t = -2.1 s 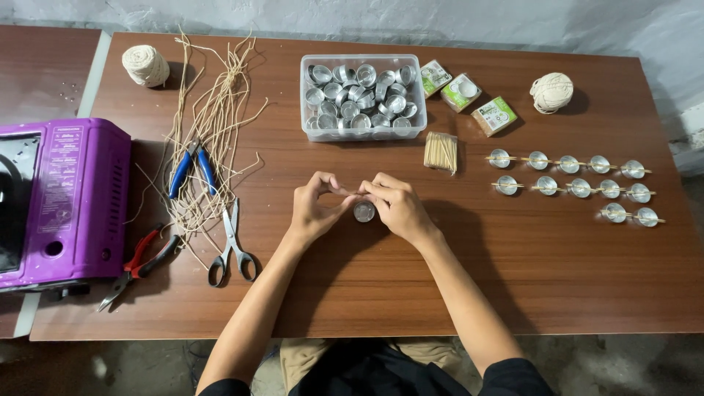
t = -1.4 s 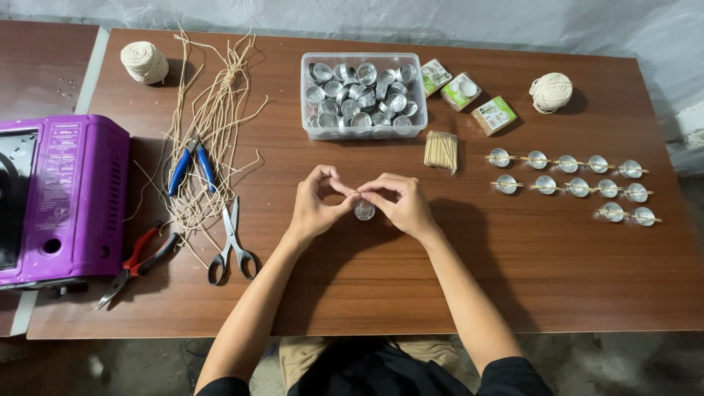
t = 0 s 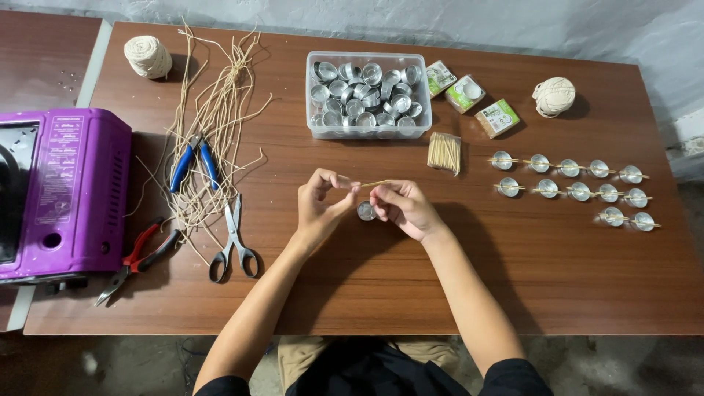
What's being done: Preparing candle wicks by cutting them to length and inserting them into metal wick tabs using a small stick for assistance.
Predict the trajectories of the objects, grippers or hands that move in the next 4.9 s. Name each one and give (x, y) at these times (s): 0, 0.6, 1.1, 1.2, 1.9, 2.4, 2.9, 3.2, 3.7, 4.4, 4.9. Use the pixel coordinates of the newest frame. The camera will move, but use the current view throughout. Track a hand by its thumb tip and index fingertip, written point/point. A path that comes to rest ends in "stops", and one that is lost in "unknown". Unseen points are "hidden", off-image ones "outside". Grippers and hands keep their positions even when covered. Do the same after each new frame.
left hand: (359, 191)/(338, 190) (354, 186)/(340, 182) (358, 186)/(357, 177) (358, 187)/(358, 179) (362, 192)/(362, 184) (360, 190)/(359, 178) (361, 191)/(360, 180) (366, 194)/(362, 182) (362, 193)/(359, 181) (359, 188)/(358, 182) (364, 194)/(361, 188)
right hand: (376, 188)/(371, 194) (369, 195)/(366, 188) (369, 192)/(366, 180) (369, 192)/(366, 181) (365, 191)/(363, 182) (369, 187)/(366, 183) (363, 194)/(362, 185) (366, 194)/(364, 191) (368, 193)/(366, 189) (361, 198)/(363, 185) (361, 196)/(362, 190)

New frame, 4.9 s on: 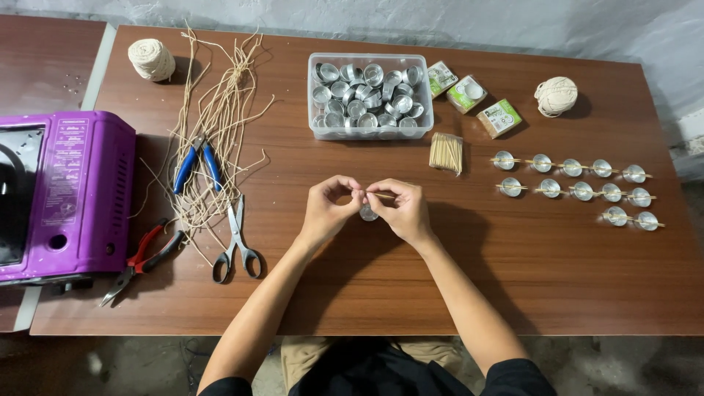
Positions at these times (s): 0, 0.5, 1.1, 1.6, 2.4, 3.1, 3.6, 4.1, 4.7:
pair of wooden toothpicks: (380, 195) (384, 198) (381, 196) (382, 196) (384, 218) (368, 179) (386, 202) (381, 211) (368, 187)
left hand: (365, 194)/(362, 188) (367, 198)/(365, 193) (365, 199)/(364, 193) (368, 197)/(366, 186) (369, 214)/(370, 200) (352, 182)/(343, 183) (369, 198)/(361, 194) (370, 207)/(367, 192) (365, 186)/(362, 180)
right hand: (363, 197)/(364, 191) (371, 201)/(370, 193) (371, 201)/(370, 193) (368, 203)/(370, 192) (372, 207)/(377, 188) (365, 193)/(391, 184) (372, 191)/(396, 175) (377, 206)/(383, 185) (371, 190)/(381, 174)

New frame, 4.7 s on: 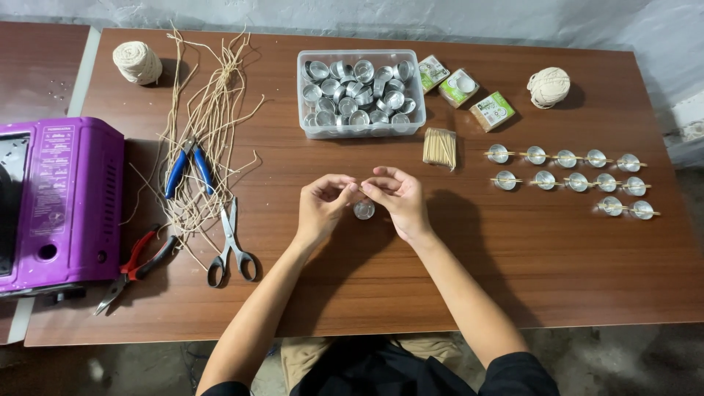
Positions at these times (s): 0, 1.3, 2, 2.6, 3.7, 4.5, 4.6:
pair of wooden toothpicks: (361, 185) (358, 190) (360, 185) (358, 185) (374, 203) (371, 215) (372, 215)
left hand: (358, 184)/(355, 178) (356, 187)/(352, 187) (355, 185)/(351, 182) (354, 185)/(349, 181) (358, 195)/(351, 197) (365, 204)/(360, 201) (364, 205)/(359, 203)
right hand: (364, 188)/(374, 171) (362, 195)/(362, 194) (361, 186)/(358, 186) (360, 187)/(358, 184) (356, 202)/(366, 199) (364, 201)/(368, 202) (365, 202)/(369, 204)

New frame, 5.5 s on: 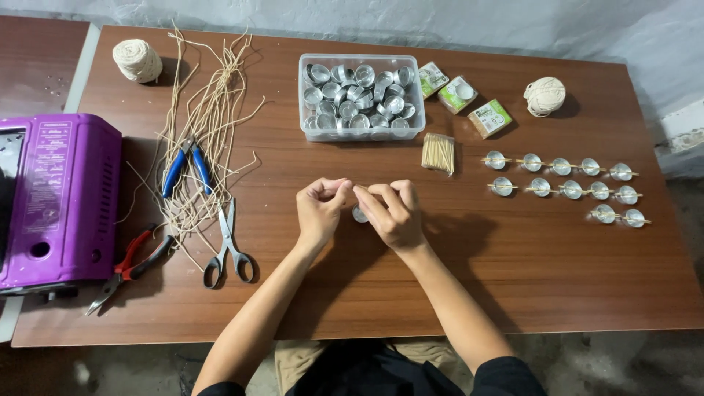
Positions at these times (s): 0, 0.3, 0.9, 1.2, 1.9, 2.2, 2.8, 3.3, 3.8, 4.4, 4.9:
pair of wooden toothpicks: (352, 187) (358, 188) (356, 192) (357, 193) hidden hidden hidden hidden (356, 180) (362, 190) (365, 196)
left hand: (349, 184)/(347, 182) (358, 188)/(353, 186) (358, 191)/(353, 187) (356, 193)/(352, 186) (360, 190)/(361, 191) (363, 190)/(361, 190) (361, 193)/(357, 193) (359, 191)/(354, 192) (342, 176)/(340, 178) (353, 187)/(354, 178) (359, 191)/(359, 186)
right hand: (360, 194)/(356, 189) (363, 189)/(363, 186) (359, 195)/(359, 192) (362, 194)/(361, 193) (366, 192)/(363, 195) (363, 192)/(364, 192) (359, 198)/(358, 193) (361, 199)/(359, 192) (414, 171)/(413, 166) (370, 203)/(370, 199) (372, 205)/(371, 209)

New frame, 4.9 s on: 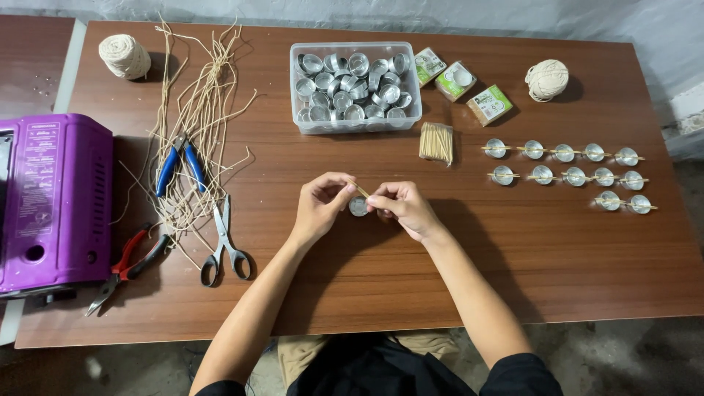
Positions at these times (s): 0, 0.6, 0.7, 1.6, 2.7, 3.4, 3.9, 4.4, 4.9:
short candle wick: hidden (398, 202) (397, 205) (371, 199) (371, 201) hidden hidden hidden hidden
left hand: (355, 186)/(354, 181) (343, 175)/(344, 170) (343, 176)/(343, 170) (367, 190)/(365, 186) (363, 187)/(363, 181) (367, 190)/(366, 186) (361, 189)/(363, 187) (369, 190)/(367, 189) (366, 194)/(363, 194)
right hand: (368, 200)/(367, 204) (407, 206)/(405, 198) (404, 206)/(406, 202) (373, 199)/(375, 196) (375, 202)/(375, 199) (375, 201)/(380, 183) (375, 201)/(380, 180) (375, 200)/(380, 179) (374, 197)/(377, 195)

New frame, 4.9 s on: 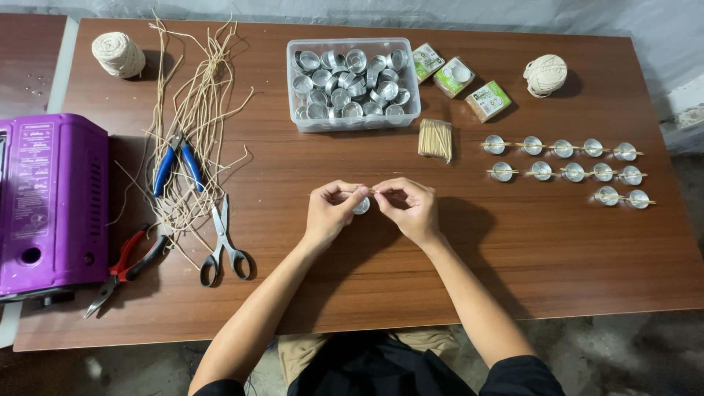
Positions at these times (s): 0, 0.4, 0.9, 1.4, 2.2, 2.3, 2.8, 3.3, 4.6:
short candle wick: hidden hidden (381, 183) (377, 183) (372, 182) (371, 182) (374, 182) (373, 185) (367, 202)
right hand: (373, 195)/(376, 192) (375, 196)/(375, 191) (380, 187)/(381, 183) (378, 189)/(376, 184) (372, 190)/(371, 184) (372, 190)/(370, 183) (377, 188)/(375, 184) (378, 188)/(383, 172) (373, 203)/(370, 199)

